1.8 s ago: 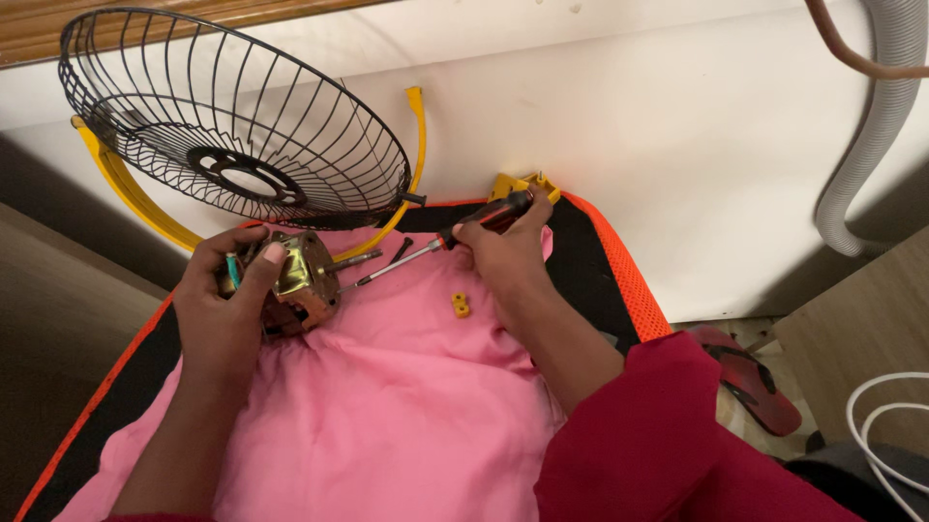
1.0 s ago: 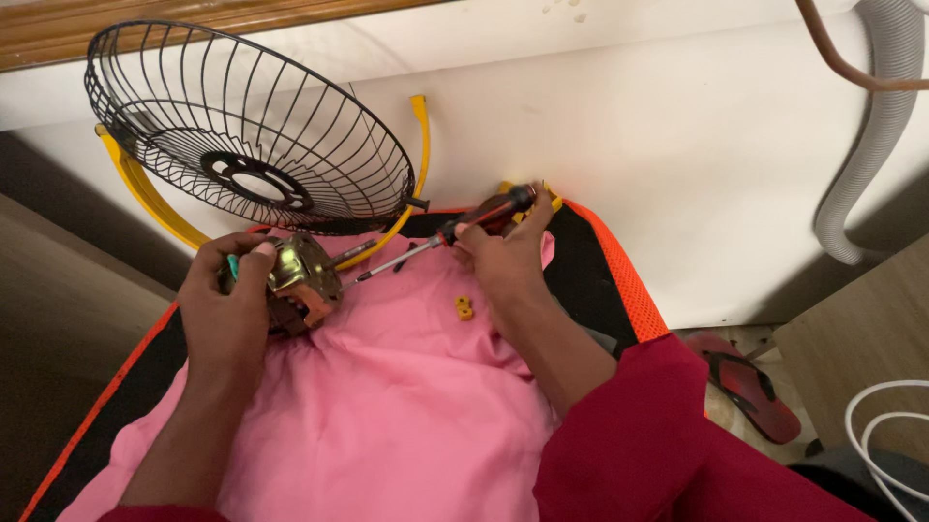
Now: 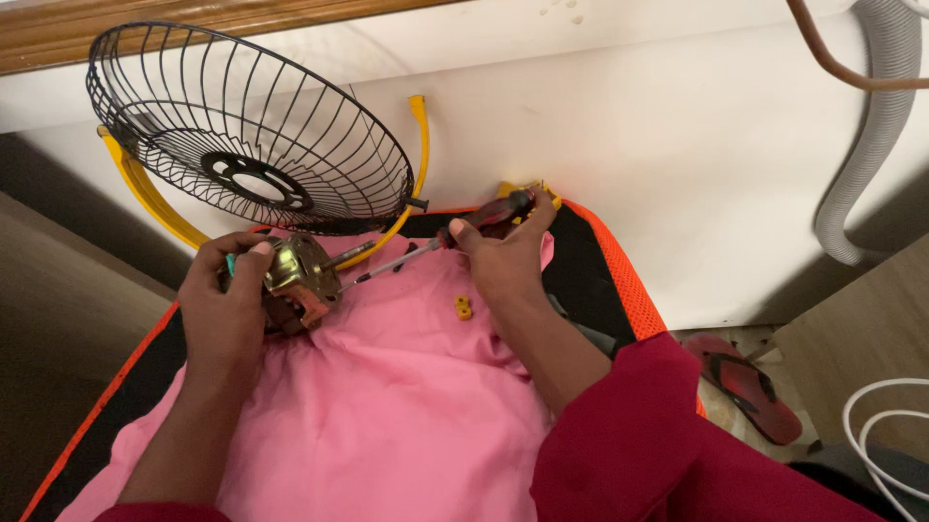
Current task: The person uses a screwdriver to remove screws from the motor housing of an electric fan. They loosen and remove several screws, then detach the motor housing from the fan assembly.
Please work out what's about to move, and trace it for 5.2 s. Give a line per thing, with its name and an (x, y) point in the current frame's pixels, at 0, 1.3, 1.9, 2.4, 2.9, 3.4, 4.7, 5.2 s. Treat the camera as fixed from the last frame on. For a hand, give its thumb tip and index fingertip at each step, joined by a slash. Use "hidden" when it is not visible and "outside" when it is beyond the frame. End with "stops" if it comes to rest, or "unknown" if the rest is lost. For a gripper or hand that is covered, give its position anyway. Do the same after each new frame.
metal fan motor: (299, 283) (298, 286) (277, 283) (253, 286) (278, 288) (290, 295) (271, 284) (283, 289)
screwdriver with red and black handle: (443, 238) (442, 238) (467, 263) (404, 343) (392, 358) (392, 358) (426, 248) (429, 241)
left hand: (260, 248)/(261, 243) (259, 250)/(261, 242) (222, 253)/(230, 241) (193, 265)/(237, 242) (218, 258)/(241, 249) (244, 262)/(259, 252) (218, 259)/(217, 248) (248, 258)/(244, 244)
right hand: (458, 228)/(529, 187) (462, 226)/(532, 185) (500, 201)/(517, 206) (410, 255)/(421, 237) (345, 308)/(335, 270) (357, 320)/(346, 296) (468, 207)/(492, 193) (475, 209)/(504, 202)

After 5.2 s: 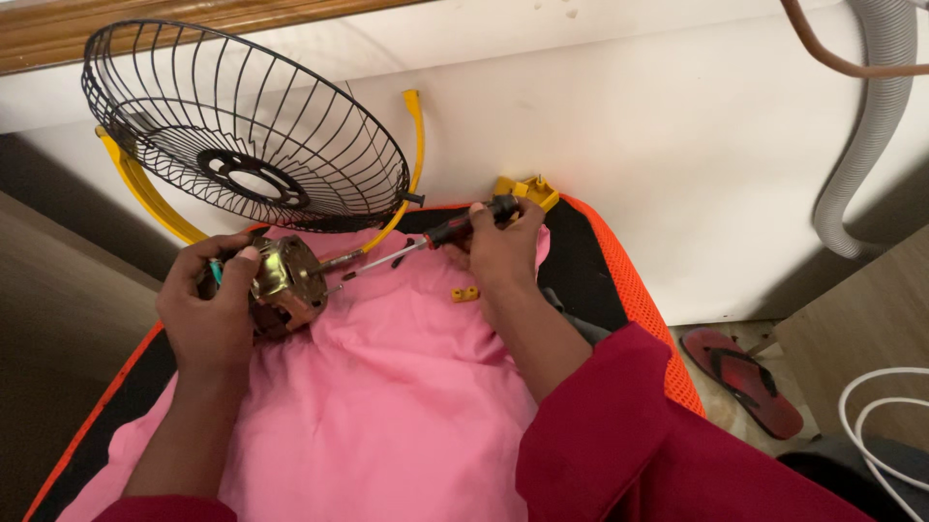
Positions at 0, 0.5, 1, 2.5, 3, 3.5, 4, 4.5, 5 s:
right hand: (476, 207)/(505, 200) (471, 209)/(504, 200) (474, 207)/(507, 199) (449, 221)/(507, 179) (446, 230)/(506, 192) (450, 224)/(506, 196) (439, 235)/(504, 196) (445, 234)/(504, 192) (444, 228)/(507, 191)

